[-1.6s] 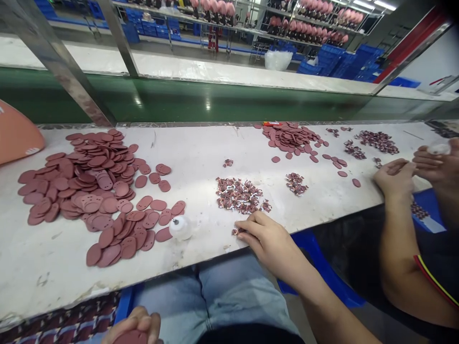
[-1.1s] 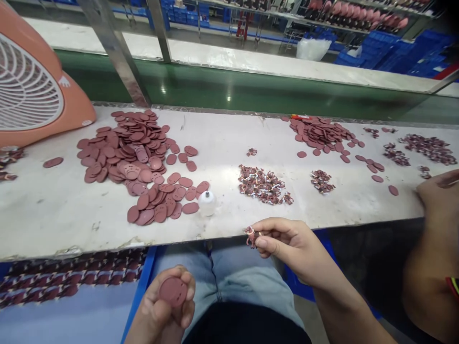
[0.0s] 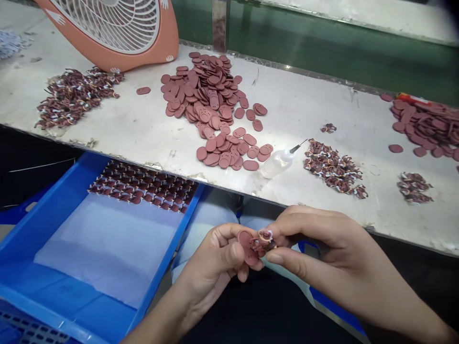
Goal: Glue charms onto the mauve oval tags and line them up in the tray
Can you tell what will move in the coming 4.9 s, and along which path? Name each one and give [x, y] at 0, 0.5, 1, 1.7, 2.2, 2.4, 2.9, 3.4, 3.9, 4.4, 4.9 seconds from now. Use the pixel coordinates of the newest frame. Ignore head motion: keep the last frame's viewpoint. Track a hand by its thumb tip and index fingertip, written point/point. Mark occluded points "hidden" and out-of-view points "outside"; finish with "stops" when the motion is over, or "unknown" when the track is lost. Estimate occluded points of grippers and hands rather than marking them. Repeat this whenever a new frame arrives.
mauve oval tag: [248, 247] [249, 245] [247, 239] [248, 239] [246, 238] [248, 240] [254, 269] [252, 249] [241, 252] [228, 234] [227, 225]
small brown and white figure charm: [264, 242] [262, 245] [258, 239] [257, 240] [255, 240] [258, 246] [264, 291] [266, 271] [259, 272] [232, 233] [233, 236]
left hand: [243, 245]/[253, 254] [241, 239]/[252, 255] [241, 228]/[254, 241] [243, 229]/[252, 245] [243, 227]/[252, 241] [245, 232]/[255, 244] [266, 304]/[259, 262] [250, 261]/[260, 246] [238, 279]/[244, 238] [216, 224]/[232, 240] [209, 220]/[236, 227]
right hand: [266, 255]/[264, 253] [269, 257]/[260, 257] [266, 246]/[261, 251] [266, 246]/[258, 250] [264, 245]/[260, 253] [266, 251]/[252, 256] unknown

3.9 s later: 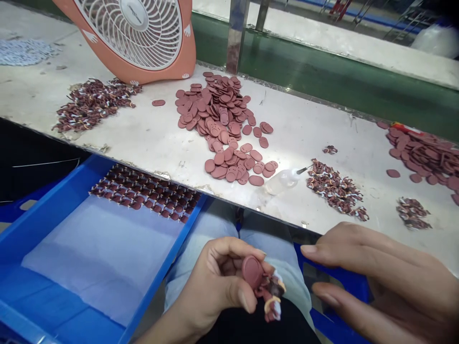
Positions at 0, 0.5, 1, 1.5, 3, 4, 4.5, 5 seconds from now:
mauve oval tag: [252, 272] [237, 251] [235, 241] [230, 241] [134, 220] [132, 214] [136, 209] hidden
small brown and white figure charm: [272, 295] [240, 251] [242, 254] [232, 261] [126, 229] [131, 215] [134, 210] hidden
left hand: [251, 301]/[255, 257] [225, 240]/[239, 257] [219, 236]/[243, 243] [214, 238]/[238, 234] [141, 218]/[138, 221] [142, 210]/[135, 208] [145, 203]/[139, 203] [201, 181]/[206, 163]
right hand: [321, 280]/[308, 258] [266, 260]/[250, 246] [255, 254]/[246, 245] [242, 252]/[237, 251] [239, 253]/[232, 252] [243, 241]/[239, 240] [246, 239]/[242, 238] [353, 174]/[383, 151]

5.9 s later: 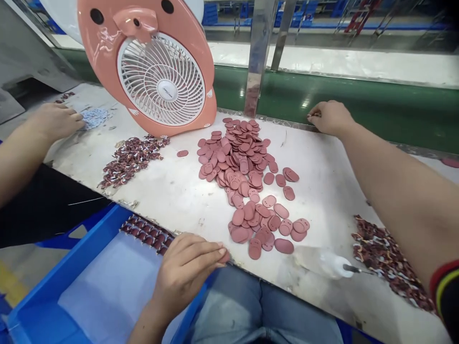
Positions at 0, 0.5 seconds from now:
mauve oval tag: [223, 256] [261, 319]
small brown and white figure charm: [315, 114] [408, 215]
left hand: [218, 261]/[228, 257] [253, 319]/[262, 323]
right hand: [335, 91]/[318, 108] outside/[447, 305]

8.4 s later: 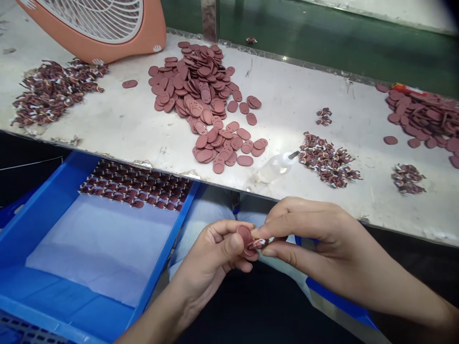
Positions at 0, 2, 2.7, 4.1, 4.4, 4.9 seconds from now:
mauve oval tag: [245, 240] [243, 246] [237, 243] [153, 212] [138, 215] [138, 213]
small brown and white figure charm: [257, 245] [254, 258] [242, 245] [140, 221] [131, 221] [134, 217]
left hand: [243, 235]/[253, 237] [233, 246]/[253, 238] [225, 234]/[245, 240] [148, 216]/[150, 219] [139, 215]/[137, 216] [144, 211]/[139, 212]
right hand: [264, 249]/[248, 242] [292, 270]/[269, 239] [259, 258]/[240, 240] [232, 246]/[224, 249] [243, 228]/[234, 228] [249, 227]/[240, 222]

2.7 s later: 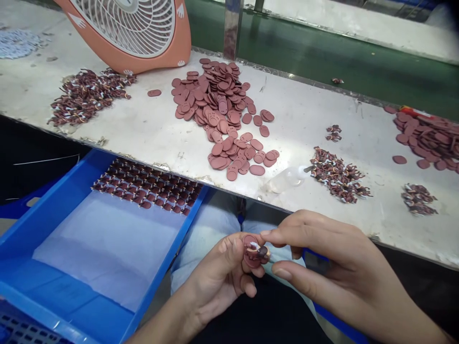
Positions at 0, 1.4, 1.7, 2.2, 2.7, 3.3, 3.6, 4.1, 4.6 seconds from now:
mauve oval tag: [252, 249] [165, 213] [146, 214] [145, 213] hidden hidden hidden hidden hidden
small brown and white figure charm: [257, 251] [152, 221] [139, 221] [142, 217] hidden hidden hidden hidden hidden
mauve oval tag: hidden hidden hidden hidden hidden [250, 227] [255, 234] [229, 216] [250, 230]
clear glue bottle with needle tip: [285, 180] [285, 180] [285, 180] [285, 180] [285, 180] [285, 212] [279, 221] [319, 232] [403, 251]
left hand: [241, 239]/[259, 247] [161, 216]/[161, 219] [147, 215]/[145, 216] [151, 211]/[146, 212] [191, 196]/[185, 182] [241, 226]/[247, 227] [267, 259]/[260, 219] [223, 217]/[232, 202] [243, 233]/[250, 218]
right hand: [277, 265]/[262, 245] [245, 252]/[238, 255] [255, 236]/[248, 234] [260, 235]/[253, 229] [283, 201]/[312, 176] [273, 216]/[271, 207] [260, 229]/[258, 216] [305, 240]/[307, 215] [434, 270]/[357, 222]

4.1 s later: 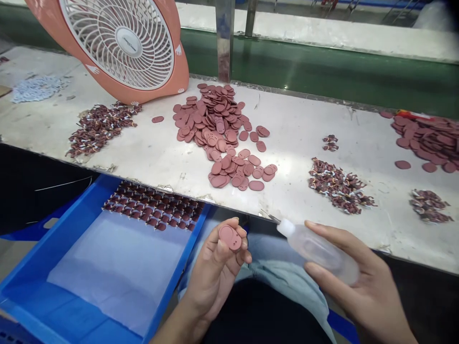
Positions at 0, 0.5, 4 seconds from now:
mauve oval tag: [230, 238] [250, 253] hidden
clear glue bottle with needle tip: [321, 251] [401, 277] [293, 197]
left hand: [224, 240]/[233, 223] [243, 257]/[251, 239] unknown
right hand: [308, 259]/[308, 234] [433, 299]/[355, 244] [315, 204]/[324, 183]

